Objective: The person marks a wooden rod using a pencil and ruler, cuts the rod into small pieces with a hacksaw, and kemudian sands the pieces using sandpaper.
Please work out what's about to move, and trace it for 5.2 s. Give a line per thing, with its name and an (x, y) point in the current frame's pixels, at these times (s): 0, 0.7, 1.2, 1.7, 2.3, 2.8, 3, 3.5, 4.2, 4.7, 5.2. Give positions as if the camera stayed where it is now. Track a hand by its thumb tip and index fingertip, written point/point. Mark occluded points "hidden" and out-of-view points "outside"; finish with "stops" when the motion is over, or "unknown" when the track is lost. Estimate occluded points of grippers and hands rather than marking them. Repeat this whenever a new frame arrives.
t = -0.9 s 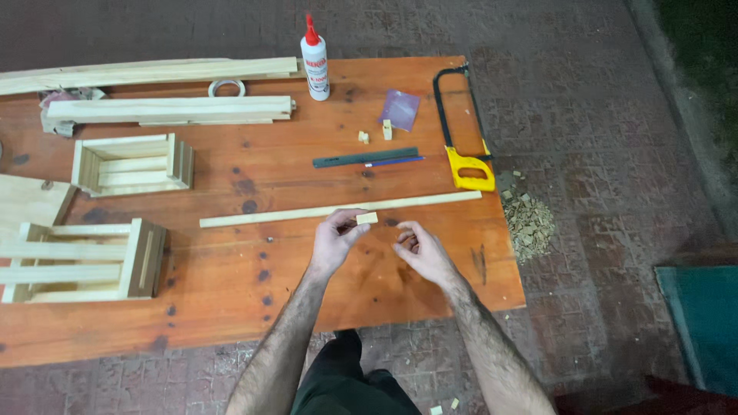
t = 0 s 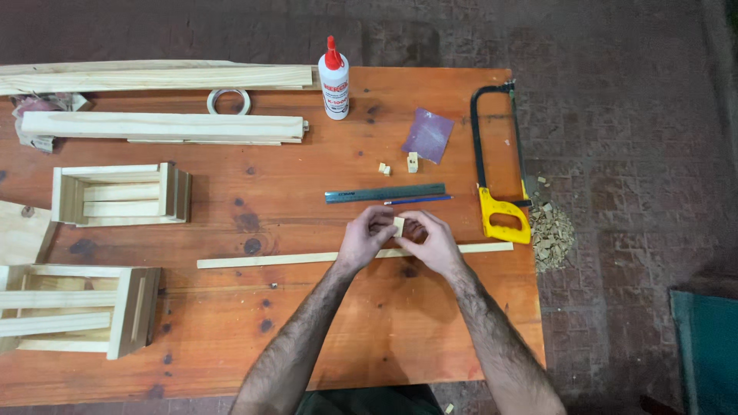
rectangular wooden block: (398, 226) (417, 156) (411, 166) stops
small wooden cube: (382, 167) (390, 170) (395, 171) hidden hidden hidden hidden hidden hidden (322, 272) (331, 276)
small wooden cube: (387, 171) (395, 171) (400, 172) (368, 208) (311, 260) (259, 307) (258, 305) (279, 286) (311, 273) (338, 262) (341, 273)
left hand: (396, 228)/(394, 211) (393, 181)/(393, 161) (401, 184)/(397, 170) (367, 217)/(366, 200) (296, 284)/(289, 267) (260, 318)/(250, 305) (259, 315)/(252, 303) (280, 296)/(273, 283) (310, 278)/(305, 269) (331, 276)/(321, 262) (332, 276)/(336, 268)
right hand: (398, 239)/(400, 211) (418, 169)/(417, 148) (419, 170)/(421, 157) (370, 212)/(371, 202) (295, 268)/(297, 261) (266, 299)/(269, 291) (265, 299)/(268, 290) (283, 283)/(283, 274) (312, 267)/(309, 262) (335, 273)/(332, 258) (336, 288)/(335, 271)

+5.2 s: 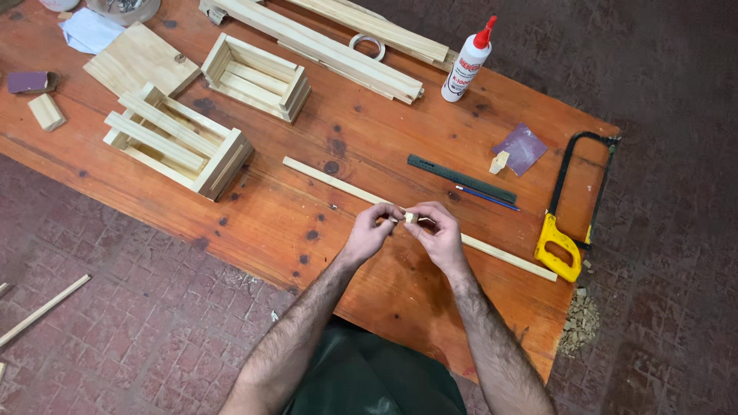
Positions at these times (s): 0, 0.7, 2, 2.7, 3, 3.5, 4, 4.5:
small wooden cube: (394, 219) hidden (428, 205) (427, 190) stops
small wooden cube: (409, 217) (406, 222) (449, 214) (441, 198) (441, 198) (441, 198) (441, 198) (442, 223)
purple sandpaper sheet: (520, 149) (520, 149) (520, 149) (515, 157) (528, 156) (477, 214) (422, 245) (420, 252)
left hand: (396, 220)/(402, 215) (398, 221)/(404, 217) (438, 213)/(439, 198) (417, 185)/(431, 171) (409, 213)/(416, 196) (410, 209)/(411, 202) (402, 264)/(411, 237) (413, 270)/(421, 232)
right hand: (403, 224)/(409, 209) (398, 231)/(405, 214) (445, 221)/(458, 200) (519, 162)/(536, 147) (532, 163)/(557, 153) (501, 214)/(502, 212) (445, 207)/(449, 191) (438, 226)/(443, 214)

